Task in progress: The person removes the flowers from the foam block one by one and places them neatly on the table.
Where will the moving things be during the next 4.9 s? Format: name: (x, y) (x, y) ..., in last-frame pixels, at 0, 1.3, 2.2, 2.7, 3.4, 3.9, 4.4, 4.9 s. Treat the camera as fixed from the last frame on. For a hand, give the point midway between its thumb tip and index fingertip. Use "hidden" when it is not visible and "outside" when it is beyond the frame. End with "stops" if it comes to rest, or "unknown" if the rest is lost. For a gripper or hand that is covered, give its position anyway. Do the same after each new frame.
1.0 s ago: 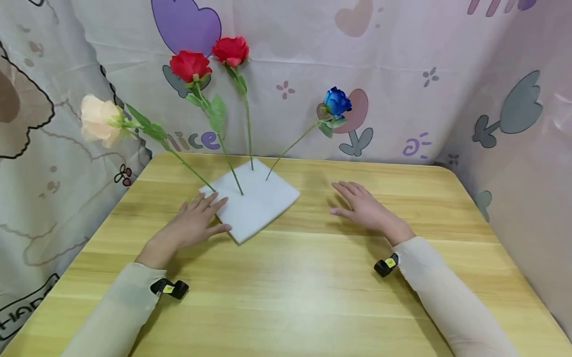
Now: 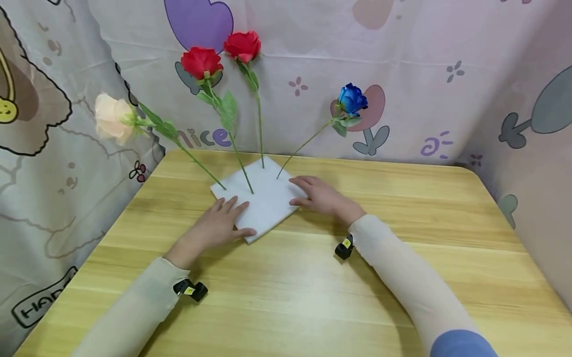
white foam block: (259, 198) (266, 202) (286, 204) (306, 204) (317, 203) (318, 206) stops
cream rose: (162, 128) (174, 126) (214, 114) (256, 111) (272, 108) stops
red rose: (223, 111) (237, 112) (270, 113) (308, 112) (324, 111) stops
red rose: (256, 89) (266, 94) (300, 97) (345, 101) (368, 100) (370, 102) stops
blue rose: (330, 122) (347, 136) (384, 159) (416, 178) (432, 179) (433, 188) stops
left hand: (243, 218) (251, 228) (260, 228) (275, 226) (286, 223) (284, 226) (285, 227) (284, 218)
right hand: (285, 191) (282, 208) (305, 220) (324, 226) (333, 226) (332, 230) (335, 228) (338, 228)

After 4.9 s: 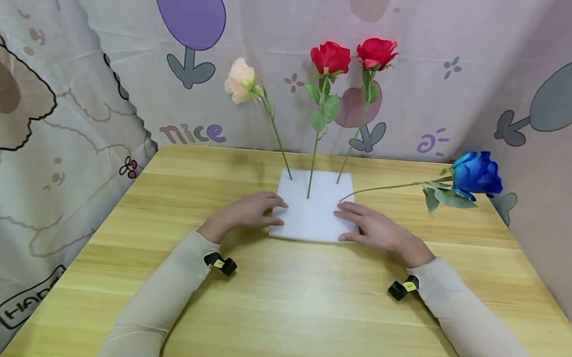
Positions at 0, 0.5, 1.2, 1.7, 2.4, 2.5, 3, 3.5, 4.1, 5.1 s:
left hand: (280, 216) (275, 187) (276, 163) (283, 164) (284, 164) (284, 164) (284, 164) (284, 164) (282, 163) (280, 161)

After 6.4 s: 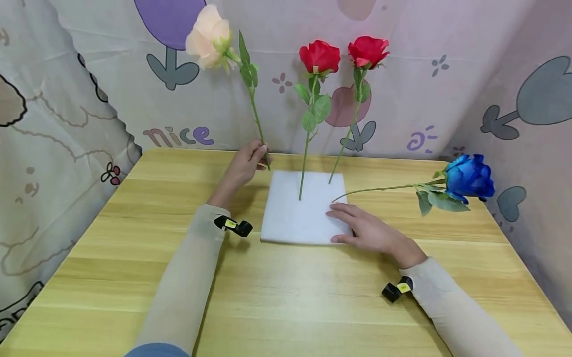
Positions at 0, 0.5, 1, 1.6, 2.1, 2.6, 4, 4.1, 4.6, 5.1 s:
cream rose: (248, 79) (241, 84) (229, 94) (237, 119) (251, 144) (249, 167) (256, 196) stops
left hand: (261, 148) (246, 154) (226, 166) (215, 185) (227, 205) (232, 210) (243, 230) stops

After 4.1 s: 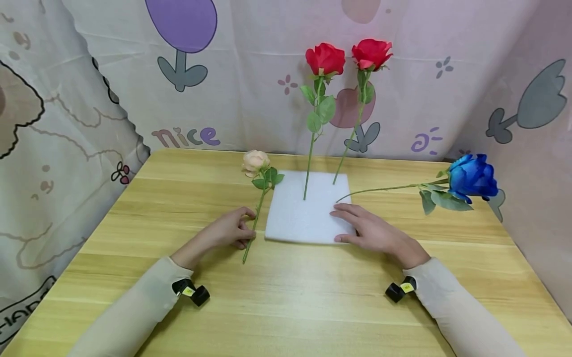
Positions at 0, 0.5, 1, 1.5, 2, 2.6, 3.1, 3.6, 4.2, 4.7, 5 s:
cream rose: (262, 195) (260, 179) stops
left hand: (248, 228) (250, 228) (250, 229) (247, 224) (253, 213) (268, 198) (282, 184) (294, 176) (303, 179) stops

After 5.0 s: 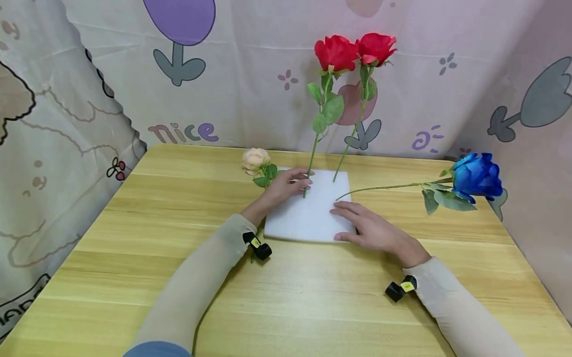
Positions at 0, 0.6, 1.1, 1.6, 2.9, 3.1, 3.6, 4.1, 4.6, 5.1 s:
red rose: (324, 108) (320, 106) (323, 108) (317, 105) (305, 92) (302, 90) (296, 86) (280, 92) (270, 106) (256, 126)
left hand: (306, 178) (305, 179) (304, 179) (303, 179) (298, 169) (294, 167) (288, 164) (272, 170) (255, 180) (240, 196)

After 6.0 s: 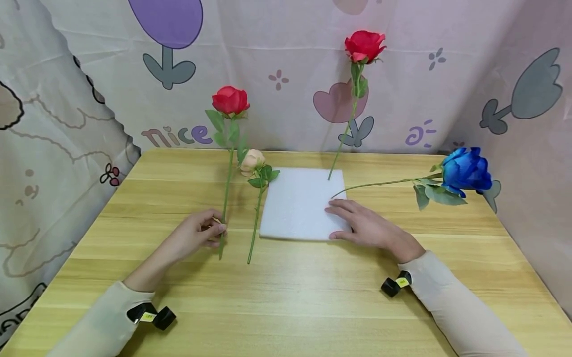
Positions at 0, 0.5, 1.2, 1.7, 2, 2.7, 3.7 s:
red rose: (231, 161) (229, 177) (219, 192) (223, 195) (226, 197) stops
left hand: (217, 227) (208, 243) (198, 247) (204, 236) (208, 237) (209, 240) (217, 232)

